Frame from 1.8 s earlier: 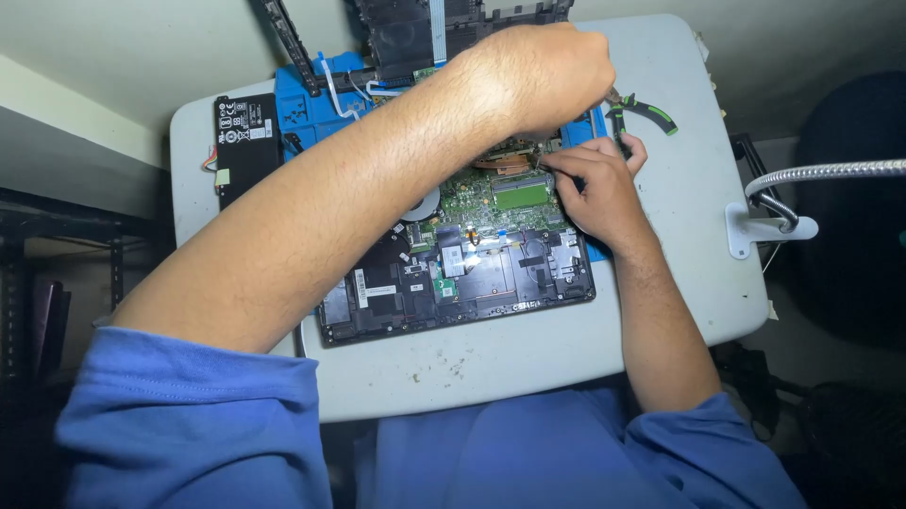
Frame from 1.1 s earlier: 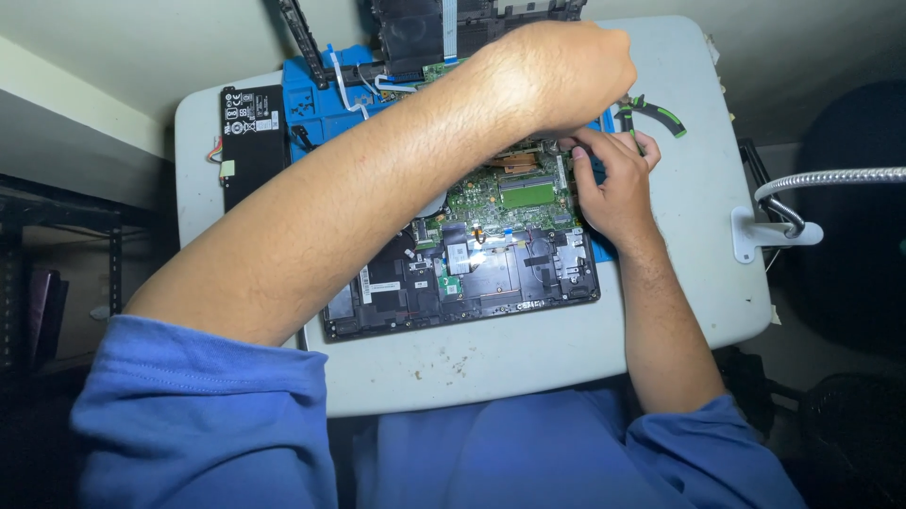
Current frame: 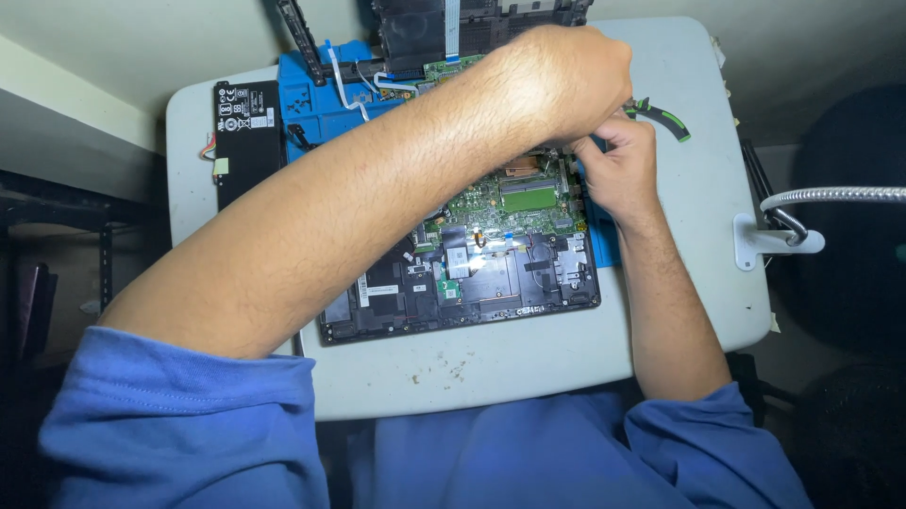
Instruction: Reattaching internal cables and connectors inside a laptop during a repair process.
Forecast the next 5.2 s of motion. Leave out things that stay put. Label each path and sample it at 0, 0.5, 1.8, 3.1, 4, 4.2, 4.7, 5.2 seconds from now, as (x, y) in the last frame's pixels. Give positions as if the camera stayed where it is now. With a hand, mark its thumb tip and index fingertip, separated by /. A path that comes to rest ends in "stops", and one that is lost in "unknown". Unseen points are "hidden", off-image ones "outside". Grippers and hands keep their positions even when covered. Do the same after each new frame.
left hand: (570, 116)/(567, 116) (570, 125)/(570, 112) (575, 97)/(573, 89) (576, 90)/(572, 95) (573, 85)/(563, 93) (571, 99)/(567, 96) (571, 79)/(562, 89) (571, 83)/(565, 92)
right hand: (562, 126)/(562, 140) (572, 129)/(576, 154) (573, 101)/(591, 143) (567, 113)/(563, 121) (568, 112)/(559, 112) (554, 114)/(571, 112) (562, 102)/(572, 134) (569, 107)/(575, 134)

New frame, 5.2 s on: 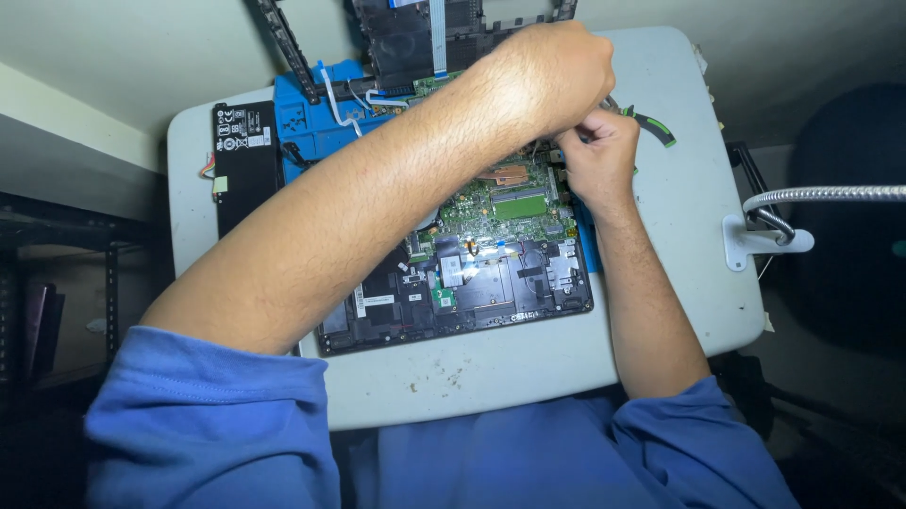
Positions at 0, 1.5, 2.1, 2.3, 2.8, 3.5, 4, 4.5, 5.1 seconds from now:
left hand: (554, 95)/(549, 104) (500, 134)/(502, 130) (491, 133)/(492, 131) (499, 131)/(496, 129) (499, 141)/(505, 134) (489, 144)/(507, 144) (502, 150)/(505, 145) (498, 142)/(504, 143) (506, 146)/(505, 150)
right hand: (553, 118)/(560, 144) (503, 147)/(520, 177) (494, 144)/(516, 176) (501, 144)/(521, 175) (492, 152)/(518, 165) (505, 152)/(499, 155) (498, 158)/(497, 165) (505, 155)/(506, 171) (508, 153)/(523, 170)

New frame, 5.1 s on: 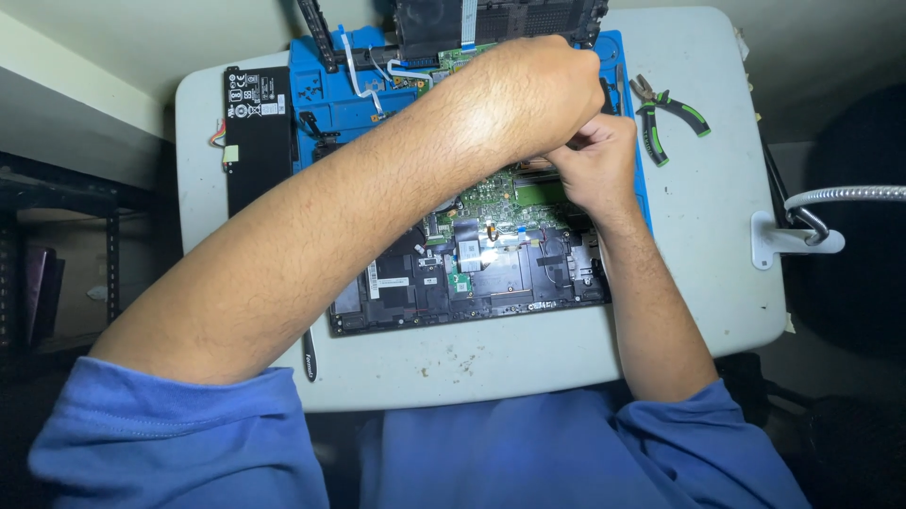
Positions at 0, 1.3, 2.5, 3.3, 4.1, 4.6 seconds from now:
left hand: (538, 129)/(537, 133) (455, 354)/(453, 345) (466, 189)/(467, 187) (468, 185)/(463, 188) (373, 201)/(380, 183) (371, 217)/(399, 206)
right hand: (540, 136)/(555, 155) (490, 217)/(489, 180) (476, 234)/(481, 193) (491, 215)/(491, 195) (484, 214)/(473, 188) (484, 217)/(475, 188)

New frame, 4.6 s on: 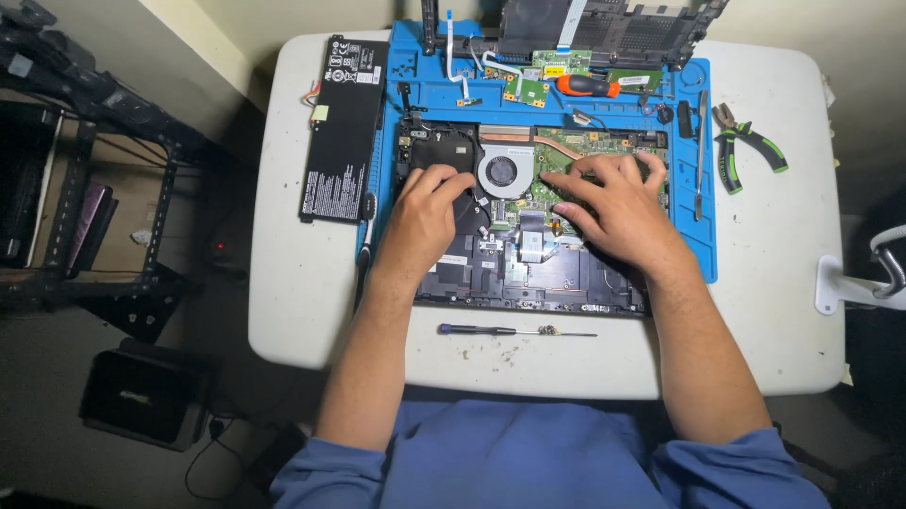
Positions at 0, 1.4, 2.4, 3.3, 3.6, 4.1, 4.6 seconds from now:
left hand: (444, 190)/(474, 184) (447, 190)/(465, 182) (455, 183)/(475, 173) (452, 177)/(442, 197) (447, 180)/(452, 175) (447, 186)/(453, 183) (452, 199)/(473, 205)
right hand: (555, 208)/(549, 179) (555, 205)/(551, 175) (558, 209)/(554, 176) (560, 209)/(554, 178) (522, 230)/(525, 208) (482, 239)/(493, 229) (521, 184)/(520, 176)

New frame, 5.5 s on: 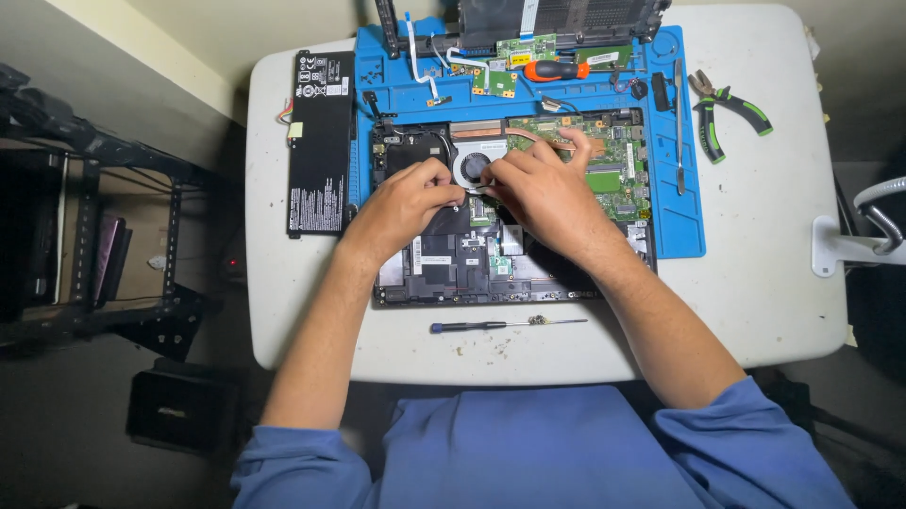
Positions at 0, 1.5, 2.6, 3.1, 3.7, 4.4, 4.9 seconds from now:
right hand: (493, 190)/(496, 182) (484, 214)/(489, 200) stops

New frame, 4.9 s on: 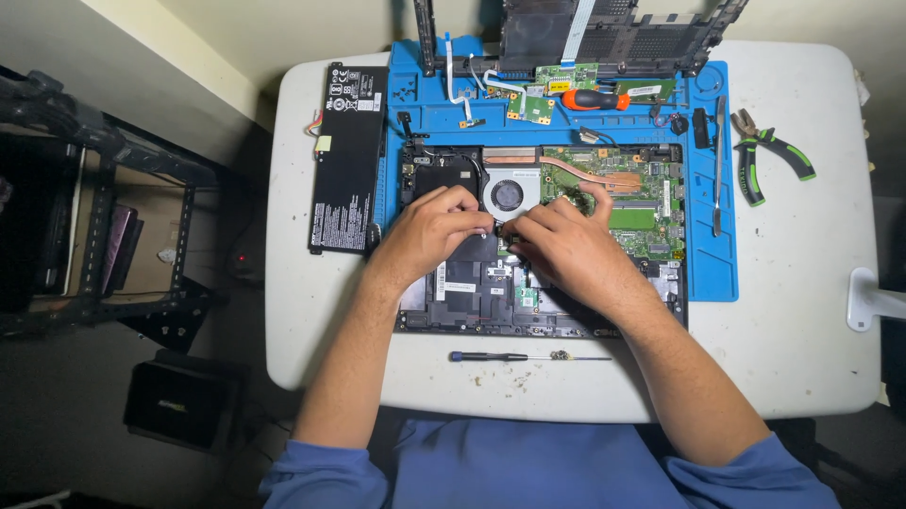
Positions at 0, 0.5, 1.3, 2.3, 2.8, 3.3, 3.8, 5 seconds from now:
left hand: (486, 227)/(491, 229) (485, 227)/(490, 227) (485, 226)/(492, 228) (485, 227)/(490, 229) (485, 225)/(490, 227) (473, 211)/(486, 214) (471, 212)/(485, 212) (470, 218)/(486, 227)

